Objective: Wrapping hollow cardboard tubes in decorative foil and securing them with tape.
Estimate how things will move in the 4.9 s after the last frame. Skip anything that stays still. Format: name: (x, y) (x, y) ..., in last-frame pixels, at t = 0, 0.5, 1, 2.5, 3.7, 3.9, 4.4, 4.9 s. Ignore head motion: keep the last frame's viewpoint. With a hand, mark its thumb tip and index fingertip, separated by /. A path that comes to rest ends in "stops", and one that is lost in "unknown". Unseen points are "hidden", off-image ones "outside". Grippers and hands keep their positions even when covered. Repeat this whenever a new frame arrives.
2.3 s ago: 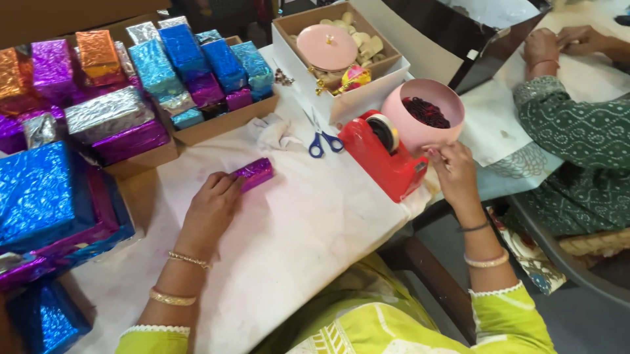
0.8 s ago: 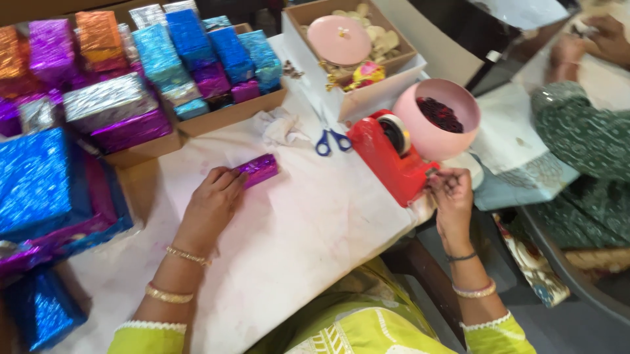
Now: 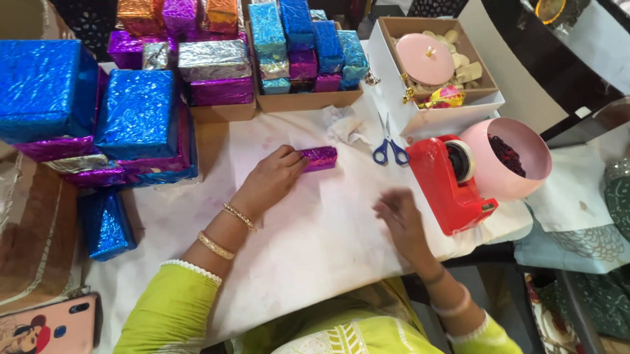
piece of clear tape: (386, 172) (326, 148) (322, 145) (330, 145) (317, 154) (317, 155) hidden hidden
right hand: (380, 206)/(387, 196) (324, 152)/(327, 143) (320, 149)/(325, 142) (330, 149)/(328, 138) (322, 160)/(321, 155) (321, 159)/(322, 155) (319, 161)/(323, 149) (325, 160)/(329, 148)

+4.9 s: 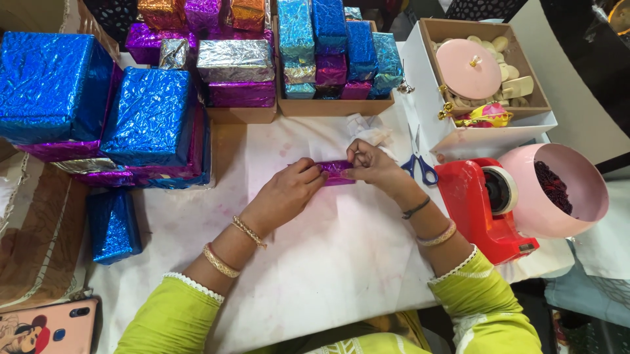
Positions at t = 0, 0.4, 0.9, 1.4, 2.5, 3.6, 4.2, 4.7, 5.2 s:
left hand: (315, 189)/(322, 179) (315, 189)/(324, 177) (315, 187)/(325, 169) (321, 190)/(322, 148) (322, 177)/(318, 154) (325, 178)/(323, 164) (330, 191)/(327, 162) (328, 188)/(322, 166) (326, 186)/(320, 168)
right hand: (346, 175)/(351, 162) (339, 168)/(352, 159) (345, 168)/(345, 146) (335, 185)/(335, 149) (328, 189)/(337, 160) (335, 185)/(338, 155) (337, 179)/(342, 156) (339, 181)/(334, 164) (335, 182)/(331, 171)

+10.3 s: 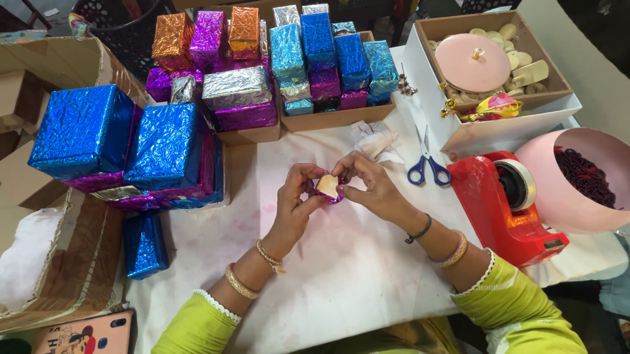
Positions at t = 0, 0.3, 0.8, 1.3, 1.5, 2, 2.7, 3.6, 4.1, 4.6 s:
tube wrapped in magenta foil: (328, 190) (328, 190) (334, 193) (326, 190) (326, 191) (327, 190) (326, 179) (341, 181) (316, 174) (319, 176)
left hand: (325, 198)/(320, 174) (326, 199)/(321, 173) (329, 201)/(325, 173) (326, 196)/(325, 175) (324, 196)/(324, 177) (322, 195)/(323, 174) (324, 193)/(308, 152) (322, 193)/(316, 155) (329, 193)/(309, 165) (333, 195)/(308, 170)
right hand: (340, 190)/(336, 174) (339, 189)/(337, 174) (347, 170)/(342, 162) (336, 193)/(335, 179) (334, 196)/(333, 182) (330, 209)/(330, 180) (331, 194)/(331, 160) (356, 160)/(347, 154) (339, 172)/(336, 163) (336, 177)/(332, 167)

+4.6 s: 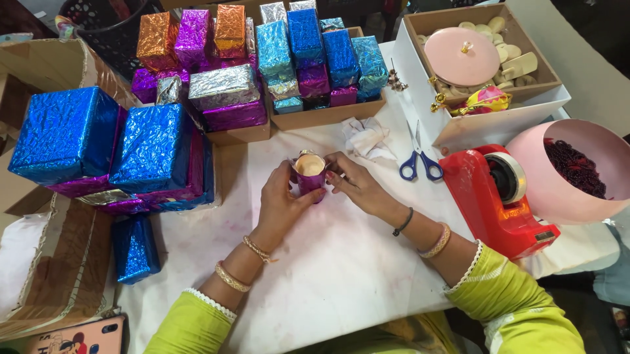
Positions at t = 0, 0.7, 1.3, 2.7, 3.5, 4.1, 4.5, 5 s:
right hand: (328, 175)/(323, 164) (327, 178)/(322, 160) (327, 177)/(320, 164) (322, 188)/(319, 168) stops

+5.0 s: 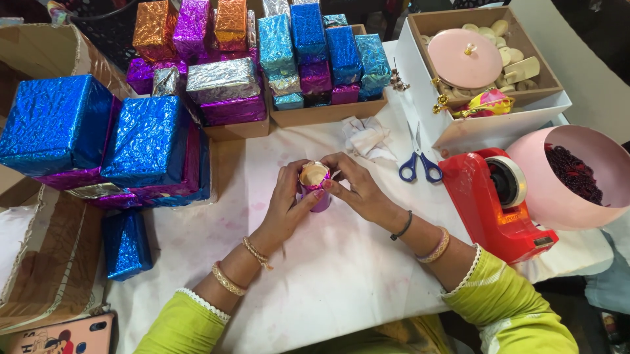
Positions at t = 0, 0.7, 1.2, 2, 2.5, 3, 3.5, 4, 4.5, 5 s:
right hand: (325, 185)/(322, 163) (324, 185)/(321, 163) (324, 185)/(321, 163) (324, 184)/(321, 162) (323, 183)/(321, 162) (323, 184)/(321, 162) (323, 183)/(320, 162) (322, 184)/(317, 164) (319, 190)/(316, 181) (321, 190)/(322, 175)

